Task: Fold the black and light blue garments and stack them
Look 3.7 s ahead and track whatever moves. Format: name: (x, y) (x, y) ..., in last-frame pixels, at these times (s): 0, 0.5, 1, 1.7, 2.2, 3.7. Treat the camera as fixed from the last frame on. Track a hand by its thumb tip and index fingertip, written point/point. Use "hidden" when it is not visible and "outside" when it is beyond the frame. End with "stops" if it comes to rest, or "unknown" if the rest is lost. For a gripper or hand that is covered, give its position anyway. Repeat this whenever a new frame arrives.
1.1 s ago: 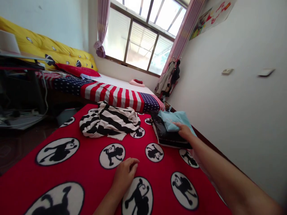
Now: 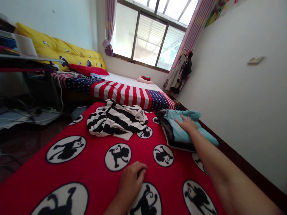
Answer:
black and white striped garment: (117, 120) (117, 120) (117, 120) (122, 120) (120, 148) (119, 151)
left hand: (143, 171)/(149, 171) (143, 168)/(148, 166) (136, 159)/(139, 156) (114, 122)/(107, 116) (111, 209)/(132, 187) (124, 176)/(121, 173)
right hand: (174, 120)/(180, 116) (163, 123)/(167, 115) (137, 153)/(141, 142) (142, 152)/(139, 149) (153, 144)/(151, 139) (147, 155)/(148, 148)

